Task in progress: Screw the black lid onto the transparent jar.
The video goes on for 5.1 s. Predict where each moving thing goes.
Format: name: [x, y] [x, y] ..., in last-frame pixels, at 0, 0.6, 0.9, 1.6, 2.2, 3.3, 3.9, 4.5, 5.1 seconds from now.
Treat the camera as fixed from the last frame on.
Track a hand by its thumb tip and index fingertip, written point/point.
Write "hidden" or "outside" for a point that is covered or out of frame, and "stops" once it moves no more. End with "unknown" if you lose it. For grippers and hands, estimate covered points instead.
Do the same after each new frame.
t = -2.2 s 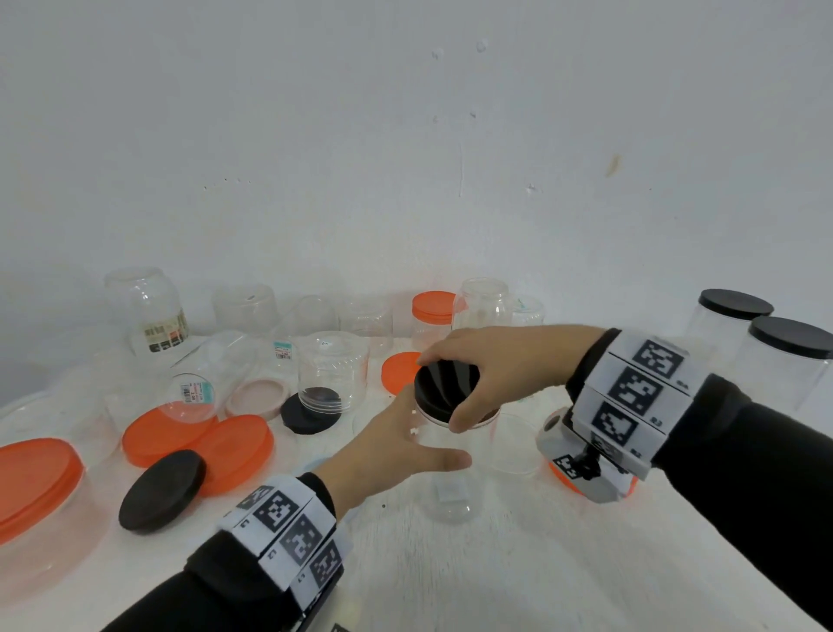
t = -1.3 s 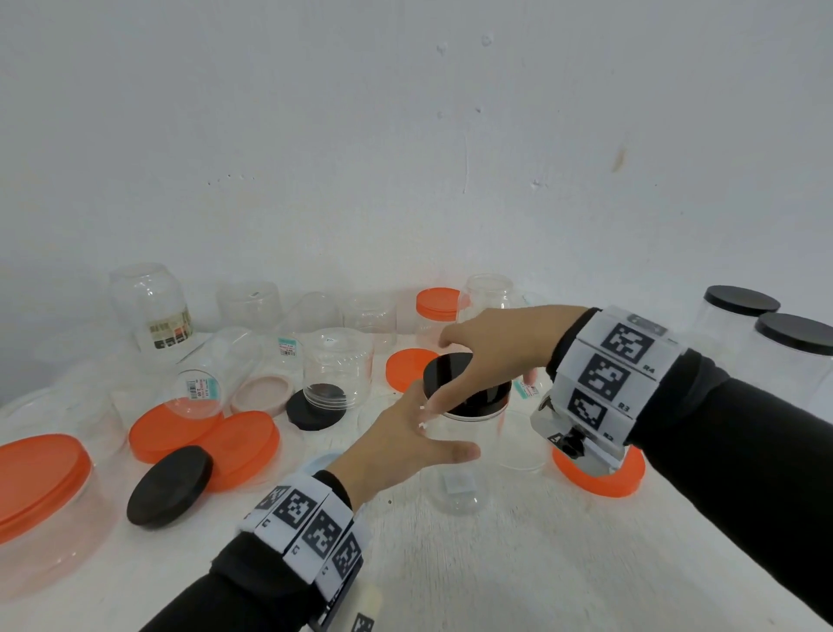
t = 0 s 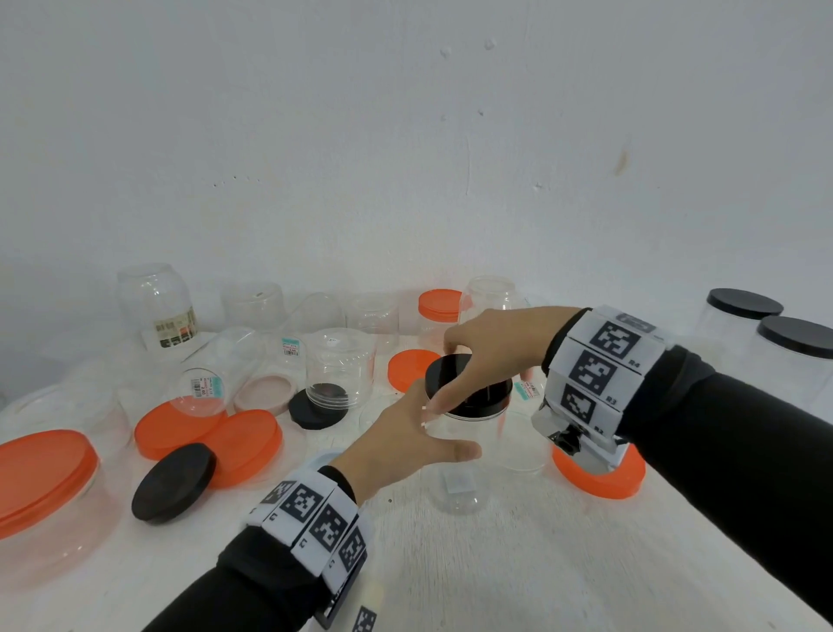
right hand: [431, 412]/[445, 364] [430, 413]/[448, 364] [453, 422]/[422, 367] [428, 415]/[433, 368] [423, 413]/[445, 371] [425, 411]/[437, 368] [430, 415]/[413, 372] [447, 424]/[415, 369] [447, 425]/[415, 369]

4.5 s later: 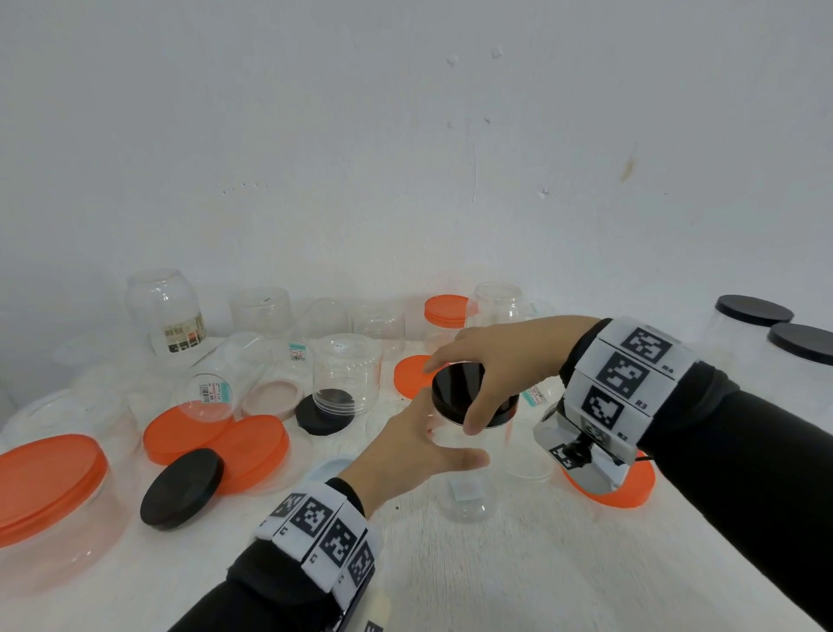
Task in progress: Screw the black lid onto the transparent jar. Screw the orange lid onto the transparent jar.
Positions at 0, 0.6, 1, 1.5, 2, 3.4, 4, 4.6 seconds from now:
black lid: [474, 394] [473, 394] [472, 396] [472, 395] [477, 392] [660, 292] [652, 282] [658, 287]
slim transparent jar: [469, 466] [468, 467] [468, 469] [469, 467] [470, 466] [655, 331] [647, 328] [645, 330]
left hand: [487, 455]/[457, 382] [487, 455]/[457, 382] [488, 456]/[460, 380] [490, 452]/[465, 381] [493, 461]/[475, 377] [385, 509]/[383, 421] [408, 487]/[406, 452] [540, 484]/[519, 419]
right hand: [456, 431]/[423, 375] [455, 432]/[423, 376] [440, 425]/[433, 380] [435, 409]/[433, 374] [439, 414]/[440, 363] [638, 312]/[662, 291] [638, 311]/[655, 291] [596, 378]/[598, 333]

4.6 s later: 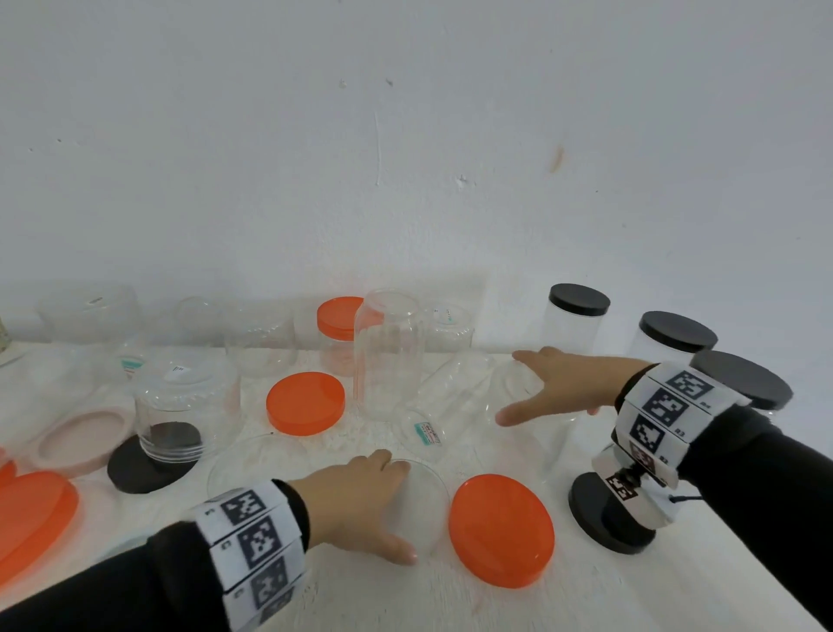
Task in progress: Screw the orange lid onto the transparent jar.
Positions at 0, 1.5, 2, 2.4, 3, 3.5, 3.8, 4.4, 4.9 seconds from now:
clear lid: [405, 508] [220, 458] [203, 480] [237, 484] [326, 520] [316, 525] [307, 533] [313, 530] [314, 528]
large wide transparent jar: [531, 417] [353, 541] [343, 526] [342, 557] [327, 586] [305, 608] [306, 609] [316, 602] [315, 600]
left hand: [416, 559]/[410, 461] [207, 461]/[230, 402] [196, 490]/[215, 418] [251, 545]/[249, 414] [345, 591]/[326, 425] outside/[277, 426] [307, 631]/[313, 472] outside/[308, 473] [306, 626]/[308, 475]
right hand: [495, 420]/[511, 354] [377, 569]/[398, 532] [332, 604]/[383, 498] outside/[372, 501] outside/[355, 482] [338, 625]/[371, 425] [281, 622]/[272, 449] [240, 615]/[284, 471] [241, 598]/[289, 468]

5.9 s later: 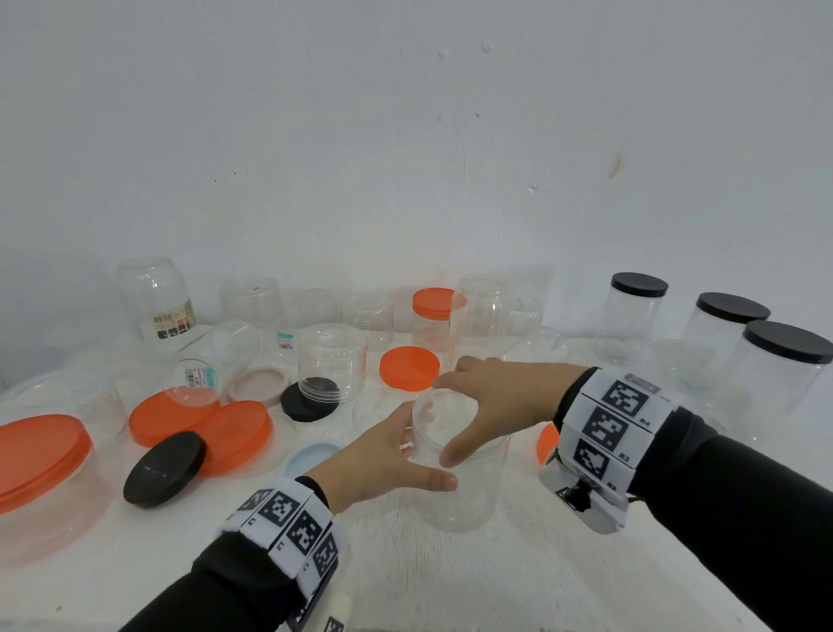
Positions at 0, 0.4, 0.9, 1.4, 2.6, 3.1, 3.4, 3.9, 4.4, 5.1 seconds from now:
clear lid: [461, 421] [460, 421] [459, 421] [398, 417] [329, 291] [330, 303] [328, 301] [336, 304] stops
large wide transparent jar: [458, 476] [457, 475] [456, 475] [397, 484] [328, 335] [331, 344] [328, 342] [336, 345] stops
short transparent jar: [332, 362] [332, 362] [332, 362] [332, 362] [407, 347] [462, 383] [499, 384] [612, 411] [682, 442] [595, 429]
orange lid: [549, 444] [549, 444] [549, 444] [549, 444] [549, 444] [549, 444] [549, 444] [549, 444] [626, 434] [550, 371]
left hand: [457, 480]/[439, 398] [458, 480]/[441, 398] [462, 480]/[443, 395] [388, 487]/[380, 396] [345, 327]/[320, 302] [351, 338]/[316, 318] [348, 339]/[305, 308] [527, 423]/[509, 365] [605, 495]/[576, 418] [513, 402]/[465, 376]
right hand: [437, 462]/[426, 388] [428, 456]/[431, 383] [423, 447]/[433, 378] [399, 364]/[398, 364] [396, 357]/[432, 308] [456, 411]/[488, 344] [494, 414]/[530, 344] [599, 432]/[654, 372] [669, 456]/[715, 417] [592, 450]/[612, 432]

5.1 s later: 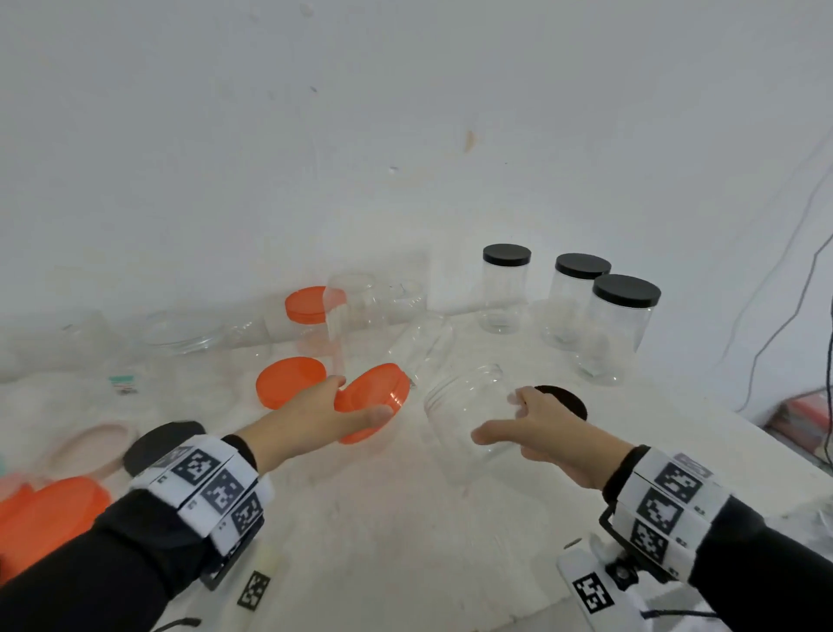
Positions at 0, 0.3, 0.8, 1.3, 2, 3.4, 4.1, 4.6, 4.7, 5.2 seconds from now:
short transparent jar: [474, 416] [391, 434] [344, 477] [334, 499] [323, 501] [324, 507] stops
orange lid: [372, 401] [322, 397] [310, 416] [337, 445] [325, 455] [328, 458] stops
left hand: [392, 406]/[347, 383] [352, 401]/[314, 372] [330, 453]/[285, 376] [355, 486]/[308, 389] [331, 516]/[310, 425] [329, 521]/[315, 431] stops
right hand: [472, 439]/[494, 409] [393, 462]/[421, 400] [356, 518]/[365, 422] [345, 518]/[356, 426] [320, 506]/[277, 410] [326, 508]/[275, 425] [311, 511]/[273, 428] [325, 518]/[273, 429] [315, 518]/[274, 428] [333, 511]/[281, 421]

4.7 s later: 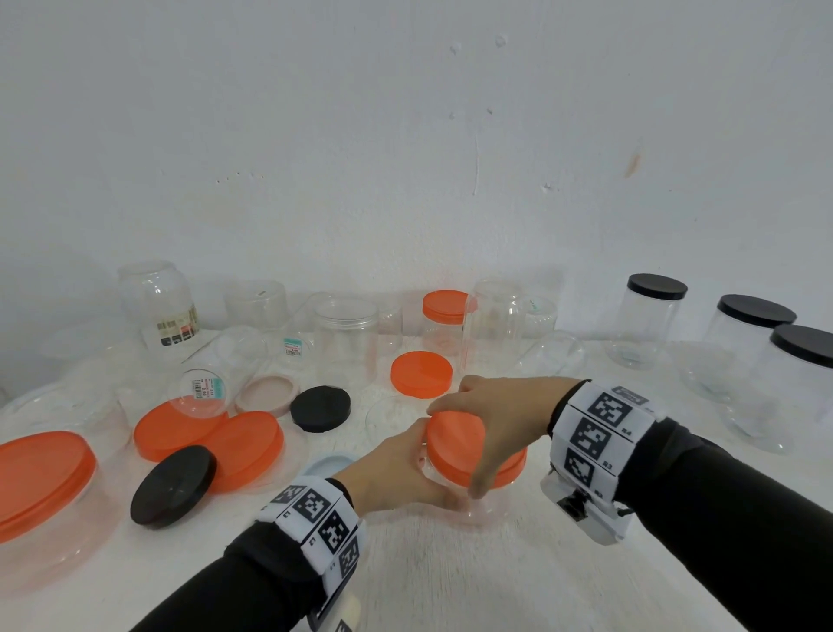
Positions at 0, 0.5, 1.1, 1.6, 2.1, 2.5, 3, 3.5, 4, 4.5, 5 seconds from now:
short transparent jar: [469, 494] [470, 495] [470, 495] [472, 496] [472, 499] [473, 497] [474, 500] [474, 501] [471, 504] [470, 503] [474, 468]
orange lid: [475, 448] [477, 449] [477, 451] [477, 448] [478, 452] [480, 452] [479, 454] [481, 453] [478, 453] [476, 453] [472, 426]
left hand: [472, 504]/[450, 421] [473, 507]/[452, 424] [476, 509]/[452, 421] [474, 509]/[456, 424] [477, 510]/[456, 427] [480, 510]/[456, 422] [472, 508]/[457, 424] [477, 508]/[457, 426] [476, 511]/[458, 424] [482, 509]/[460, 423] [431, 425]/[441, 375]
right hand: [464, 498]/[425, 409] [480, 496]/[431, 404] [478, 498]/[426, 408] [452, 491]/[444, 403] [460, 493]/[433, 406] [464, 500]/[426, 410] [447, 487]/[432, 407] [463, 497]/[431, 406] [450, 488]/[439, 402] [451, 485]/[442, 397] [451, 459]/[441, 383]

